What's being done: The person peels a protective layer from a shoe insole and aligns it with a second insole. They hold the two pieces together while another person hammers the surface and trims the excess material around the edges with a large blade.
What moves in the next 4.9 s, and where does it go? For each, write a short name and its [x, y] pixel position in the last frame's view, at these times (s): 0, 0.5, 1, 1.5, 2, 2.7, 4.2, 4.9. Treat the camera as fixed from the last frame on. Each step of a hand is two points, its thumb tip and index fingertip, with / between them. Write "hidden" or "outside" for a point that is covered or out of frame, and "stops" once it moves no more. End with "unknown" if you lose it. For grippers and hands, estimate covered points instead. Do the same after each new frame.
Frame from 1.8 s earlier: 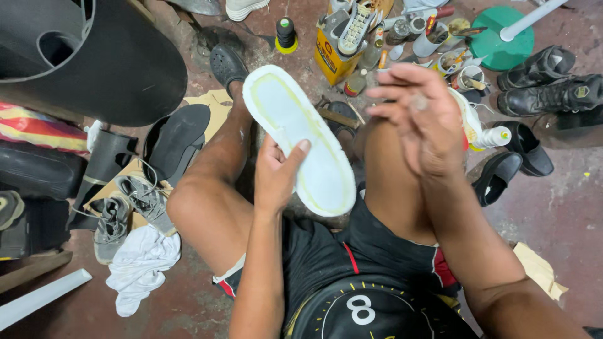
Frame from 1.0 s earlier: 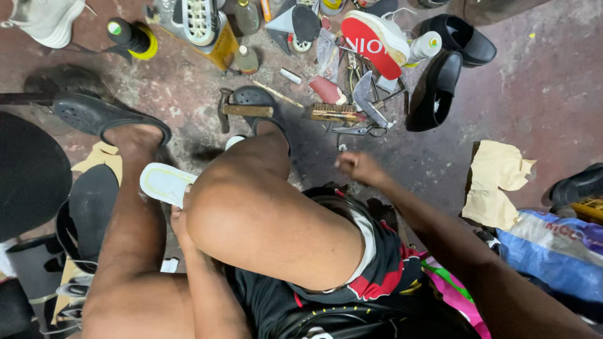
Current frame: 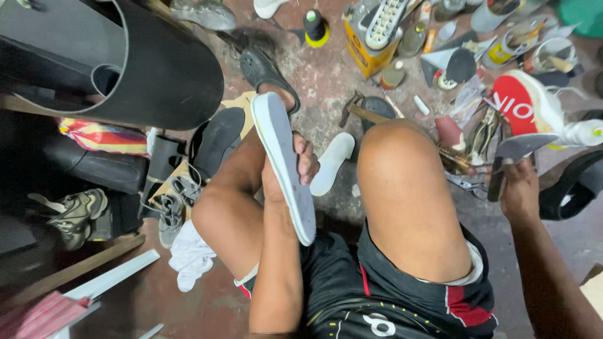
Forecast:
white shoe insole: [285, 168] [315, 237] [313, 286] [320, 281] [309, 264] [297, 256] [293, 259] [299, 254]
large curved-blade knife: [507, 153] [571, 162] [321, 195] [315, 194] [320, 202] [312, 218] stops
left hand: [278, 142]/[299, 149] [289, 206]/[314, 183] [300, 240]/[304, 197] [308, 208]/[325, 195] [294, 192]/[309, 181] [292, 189]/[310, 178] [300, 186]/[320, 190] [306, 183]/[322, 188]
right hand: [507, 164]/[502, 158] [595, 162]/[554, 172] [330, 166]/[335, 178] [318, 162]/[338, 171] [320, 179]/[342, 179] [309, 198]/[331, 192] [308, 205]/[324, 195] [305, 203]/[327, 195]

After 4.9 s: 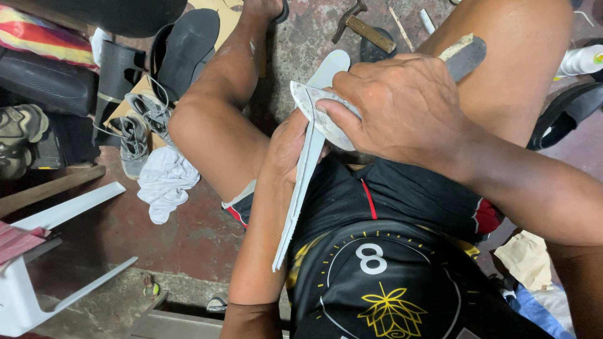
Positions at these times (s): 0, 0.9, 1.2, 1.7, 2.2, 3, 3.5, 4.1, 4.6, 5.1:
white shoe insole: [301, 184] [303, 175] [302, 172] [302, 167] [305, 166] [303, 156] [310, 153] [304, 148] [309, 143] [306, 139]
large curved-blade knife: [337, 119] [337, 126] [335, 136] [333, 146] [329, 137] [332, 157] [333, 149] [334, 178] [332, 165] [330, 171]
left hand: [310, 100]/[329, 109] [317, 101]/[332, 101] [310, 88]/[330, 87] [308, 88]/[329, 86] [312, 88]/[335, 84] [310, 85]/[337, 78] [312, 80]/[334, 76] [313, 71]/[339, 76] [311, 70]/[334, 95] [307, 68]/[336, 70]
right hand: [323, 108]/[348, 99] [321, 118]/[335, 98] [318, 129]/[341, 117] [318, 142]/[340, 131] [313, 125]/[334, 116] [317, 155]/[338, 139] [318, 142]/[336, 131] [316, 172]/[339, 160] [314, 161]/[332, 147] [314, 166]/[337, 153]

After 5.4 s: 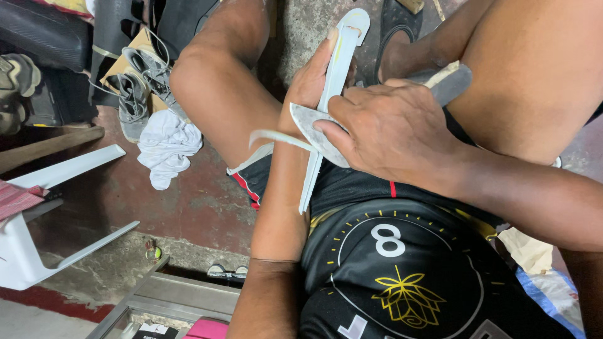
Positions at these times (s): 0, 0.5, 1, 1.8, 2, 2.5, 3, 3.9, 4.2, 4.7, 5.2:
white shoe insole: [325, 115] [319, 115] [312, 108] [305, 33] [323, 17] outside outside outside [295, 6] [311, 23] outside
large curved-blade knife: [335, 136] [338, 156] [354, 143] [397, 82] [404, 64] outside outside [418, 17] [415, 41] [397, 65] outside
left hand: [329, 33]/[350, 62] [326, 31]/[355, 41] [316, 28]/[342, 20] outside [323, 14]/outside [304, 6]/outside [304, 7]/outside [301, 22]/outside [292, 29]/outside [295, 47]/outside [310, 22]/outside
right hand: [321, 128]/[345, 118] [325, 153]/[350, 144] [348, 131]/[367, 124] [385, 92]/[360, 87] [410, 48]/[371, 59] outside [388, 20]/outside [368, 41]/outside [368, 61]/[372, 13] [356, 80]/[355, 33] [405, 1]/outside

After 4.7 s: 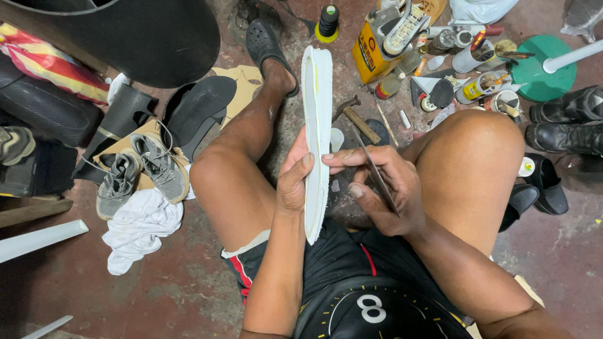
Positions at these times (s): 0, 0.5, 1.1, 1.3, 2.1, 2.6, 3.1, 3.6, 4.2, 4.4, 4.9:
white shoe insole: [317, 143] [315, 125] [311, 121] [310, 123] [317, 133] [331, 140] [327, 136] [320, 134] [271, 108] [265, 114] [299, 146]
large curved-blade knife: [379, 179] [405, 128] [393, 136] [389, 135] [379, 145] [357, 133] [355, 137] [355, 148] [374, 133] [370, 133] [405, 115]
left hand: [308, 158]/[324, 119] [321, 145]/[299, 108] [321, 141]/[288, 109] [319, 140]/[287, 109] [316, 141]/[306, 114] [328, 142]/[325, 118] [322, 135]/[321, 115] [315, 134]/[312, 111] [310, 138]/[282, 117] [307, 139]/[281, 119] [252, 154]/[247, 131]
right hand: [352, 185]/[353, 158] [379, 142]/[374, 116] [364, 148]/[368, 121] [363, 150]/[364, 122] [417, 133]/[359, 123] [363, 129]/[367, 135] [360, 138]/[365, 142] [358, 152]/[367, 153] [378, 139]/[350, 131] [345, 160]/[346, 130] [375, 138]/[383, 106]

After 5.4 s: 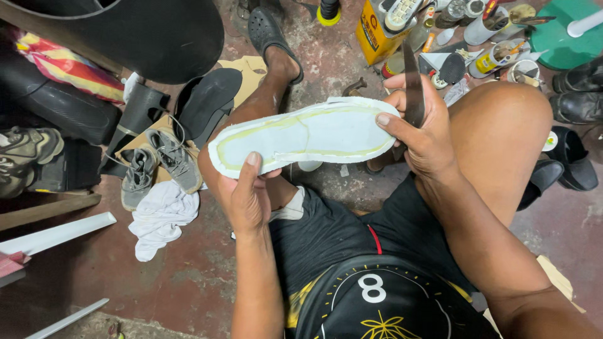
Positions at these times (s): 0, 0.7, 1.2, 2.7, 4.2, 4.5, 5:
white shoe insole: [305, 137] [309, 141] [326, 167] [305, 160] [317, 183] [324, 192] [325, 188]
large curved-blade knife: [414, 92] [417, 95] [420, 90] [394, 100] [348, 177] [351, 169] [351, 162]
left hand: [251, 155]/[239, 130] [253, 167]/[244, 143] [210, 180]/[275, 171] [280, 132]/[282, 111] [299, 147]/[295, 122] [304, 148]/[303, 124] [308, 150]/[301, 125]
right hand: [380, 118]/[390, 84] [383, 120]/[394, 85] [388, 118]/[396, 83] [379, 119]/[374, 112] [327, 159]/[330, 133] [330, 147]/[333, 122] [335, 145]/[333, 124]

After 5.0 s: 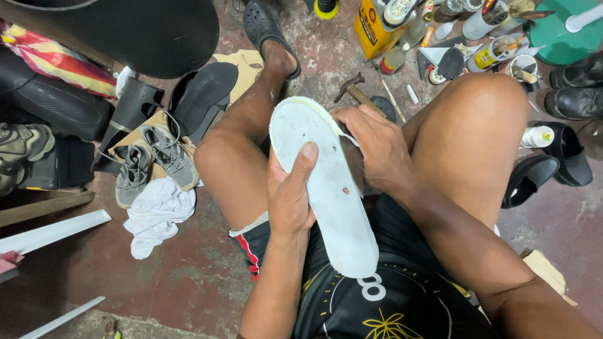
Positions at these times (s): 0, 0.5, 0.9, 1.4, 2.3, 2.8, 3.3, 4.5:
white shoe insole: [326, 185] [323, 187] [323, 187] [320, 188] [321, 191] [322, 193] [317, 189] [308, 199]
large curved-blade knife: [352, 158] [352, 163] [352, 163] [351, 161] [352, 175] [357, 174] [354, 169] [347, 168]
left hand: [309, 146]/[300, 120] [309, 151]/[301, 123] [312, 154]/[303, 125] [297, 148]/[305, 128] [306, 150]/[309, 126] [312, 158]/[315, 134] [304, 156]/[312, 135] [310, 159]/[311, 141]
right hand: [335, 141]/[334, 119] [332, 143]/[334, 119] [332, 147]/[335, 121] [334, 144]/[333, 119] [334, 160]/[334, 128] stops

